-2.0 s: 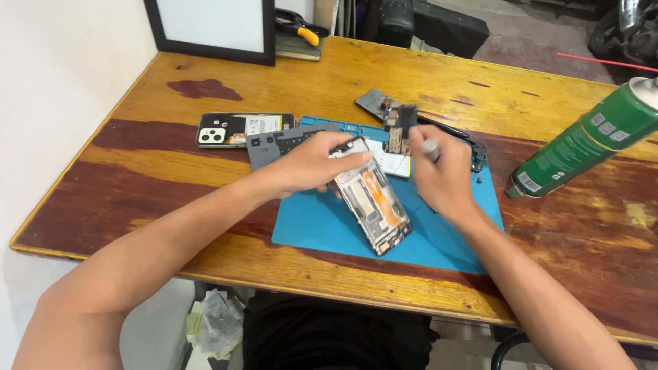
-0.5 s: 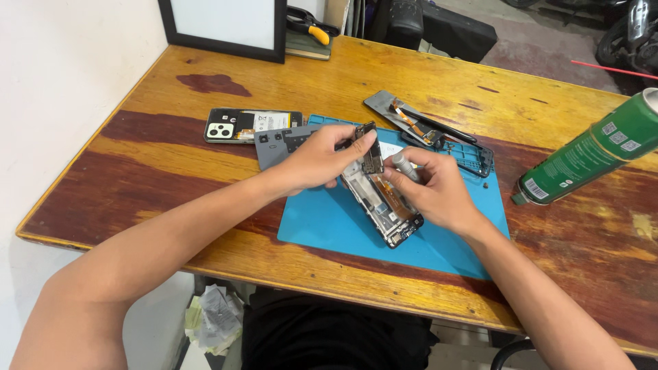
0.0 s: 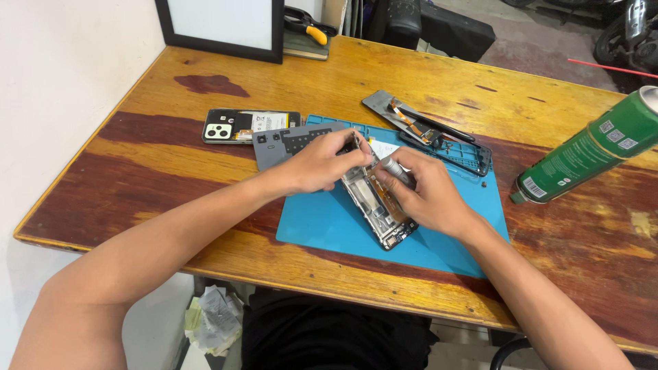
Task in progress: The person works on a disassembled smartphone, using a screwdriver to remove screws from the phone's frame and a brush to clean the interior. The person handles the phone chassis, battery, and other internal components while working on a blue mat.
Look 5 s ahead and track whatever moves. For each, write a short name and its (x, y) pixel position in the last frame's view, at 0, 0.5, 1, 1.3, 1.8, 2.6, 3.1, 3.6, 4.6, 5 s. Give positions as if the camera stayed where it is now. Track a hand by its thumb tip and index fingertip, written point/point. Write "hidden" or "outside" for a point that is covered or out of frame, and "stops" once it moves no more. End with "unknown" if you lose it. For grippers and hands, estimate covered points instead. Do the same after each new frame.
black and silver phone chassis: (377, 202) (374, 205) (379, 196) (392, 202) (386, 209) (374, 208) stops
silver precision screwdriver: (396, 171) (396, 174) (463, 132) (445, 141) (442, 137) (399, 161) (397, 162) (394, 173) hidden hidden
phone motherboard: (364, 148) (362, 150) (426, 112) (423, 137) (422, 139) (410, 136) stops
left hand: (369, 156)/(364, 160) (379, 155)/(372, 156) (379, 165)/(386, 142) (371, 182)/(372, 171) (327, 203)/(358, 183) (329, 236)/(339, 180) (328, 230)/(341, 178) (327, 232)/(340, 180) stops
right hand: (378, 176)/(380, 174) (367, 192)/(376, 161) (441, 125)/(445, 129) (436, 146)/(440, 136) (436, 141)/(443, 135) (398, 159)/(395, 157) (395, 161)/(394, 159) (387, 180)/(386, 172) (387, 201)/(372, 183) (384, 204)/(371, 185)

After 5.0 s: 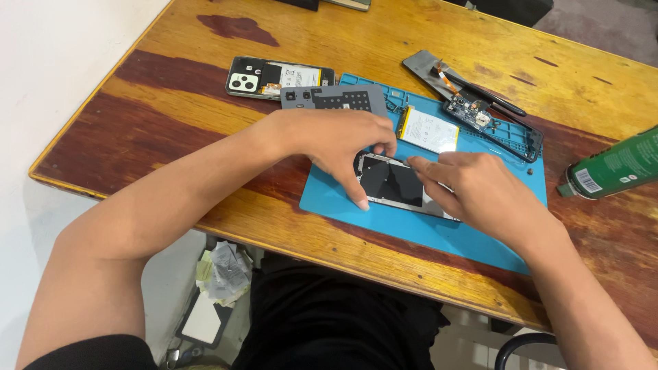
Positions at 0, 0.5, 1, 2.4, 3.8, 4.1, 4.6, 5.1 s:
right hand: (426, 185)/(413, 163) (411, 175)/(398, 157) (417, 177)/(398, 155) (420, 183)/(410, 163) (415, 180)/(403, 160) (439, 196)/(425, 172) (462, 201)/(452, 181) (433, 188)/(422, 170)

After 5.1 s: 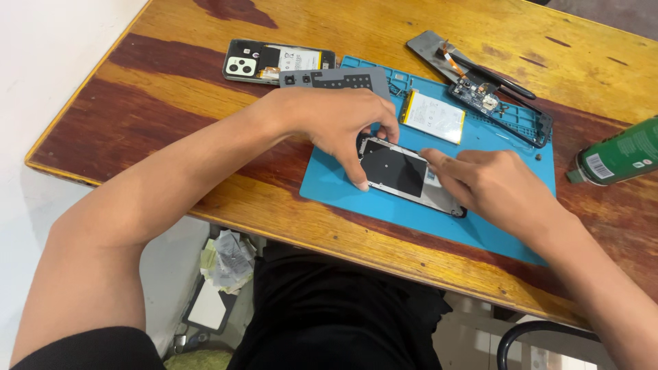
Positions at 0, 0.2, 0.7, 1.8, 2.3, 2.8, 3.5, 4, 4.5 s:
black and silver phone chassis: (410, 176) (408, 178) (404, 181) (392, 172) (406, 177) (413, 176) (417, 153) (417, 109) (395, 100)
silver precision screwdriver: hidden hidden hidden hidden hidden (479, 175) (496, 160) (475, 154) (468, 127)
left hand: (358, 189)/(384, 144) (359, 189)/(388, 143) (358, 189)/(382, 147) (359, 187)/(386, 143) (357, 187)/(385, 144) (358, 185)/(389, 143) (371, 153)/(408, 98) (427, 76)/(445, 42) (399, 25)/(433, 51)
right hand: (439, 176)/(428, 157) (411, 166)/(404, 150) (392, 160)/(386, 143) (396, 164)/(394, 149) (431, 167)/(427, 157) (468, 173)/(467, 170) (487, 170)/(482, 157) (470, 163)/(465, 146) (455, 128)/(451, 111)

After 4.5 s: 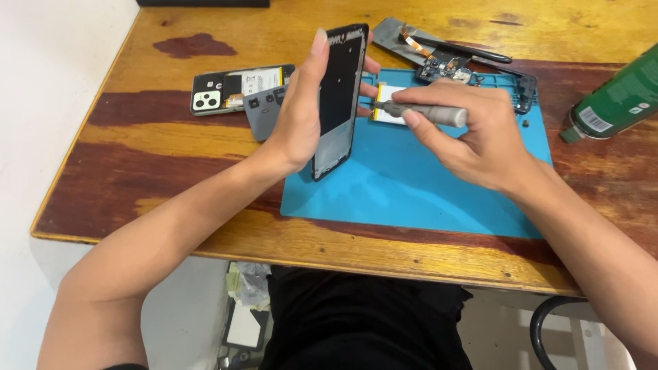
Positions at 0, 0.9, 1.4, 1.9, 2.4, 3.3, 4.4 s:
silver precision screwdriver: (422, 112) (413, 110) (413, 111) (396, 118) (390, 118) (399, 152) (401, 151)
left hand: (313, 32)/(371, 42) (308, 36)/(366, 42) (310, 39)/(368, 49) (307, 39)/(365, 51) (309, 50)/(368, 53) (307, 41)/(361, 52) (299, 47)/(353, 50)
right hand: (409, 116)/(401, 100) (399, 116)/(391, 98) (396, 116)/(392, 99) (377, 117)/(374, 114) (370, 121)/(371, 122) (366, 152)/(360, 147) (366, 137)/(349, 133)

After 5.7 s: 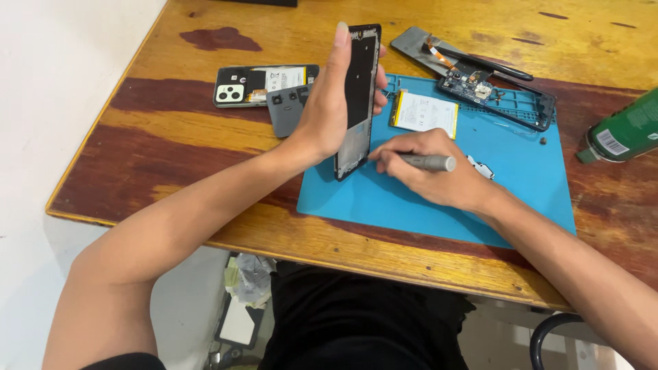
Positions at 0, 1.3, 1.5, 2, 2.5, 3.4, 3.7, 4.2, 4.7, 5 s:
silver precision screwdriver: (417, 161) (409, 166) (418, 165) (411, 167) (391, 175) (383, 187) (378, 189) (385, 177) (388, 177) (386, 190)
left hand: (336, 28)/(387, 56) (329, 35)/(403, 70) (324, 38)/(402, 73) (311, 30)/(395, 62) (311, 27)/(392, 61) (308, 35)/(388, 62) (311, 37)/(391, 64) (312, 42)/(390, 64) (318, 44)/(398, 70) (319, 42)/(399, 81)
right hand: (385, 158)/(374, 160) (383, 171)/(388, 162) (385, 176)/(401, 174) (383, 179)/(387, 173) (363, 182)/(363, 176) (359, 193)/(335, 177) (355, 196)/(329, 180) (356, 181)/(335, 174) (363, 179)/(347, 165) (361, 192)/(358, 175)

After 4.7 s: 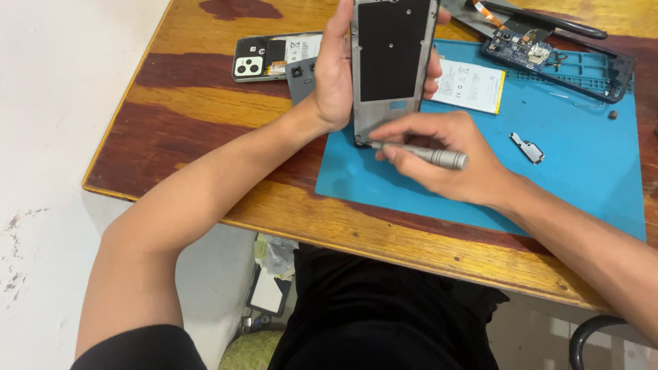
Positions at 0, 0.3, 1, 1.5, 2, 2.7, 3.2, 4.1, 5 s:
black and silver phone chassis: (392, 67) (389, 71) (421, 121) (420, 124) (426, 124) (426, 121) (423, 123) stops
silver precision screwdriver: (419, 153) (417, 168) (460, 147) (454, 144) (446, 160) (451, 165) (457, 175) (448, 200) (439, 217)
left hand: outside/(437, 24) outside/(437, 39) (377, 53)/(434, 78) (377, 63)/(436, 87) (386, 73)/(425, 99) (379, 77)/(420, 88) (373, 63)/(449, 88) (370, 42)/(458, 101) (376, 44)/(461, 98)
right hand: (391, 155)/(374, 139) (388, 170)/(385, 151) (430, 124)/(454, 128) (421, 118)/(449, 123) (410, 134)/(439, 134) (420, 142)/(445, 148) (420, 156)/(440, 161) (413, 196)/(427, 191) (409, 218)/(414, 213)

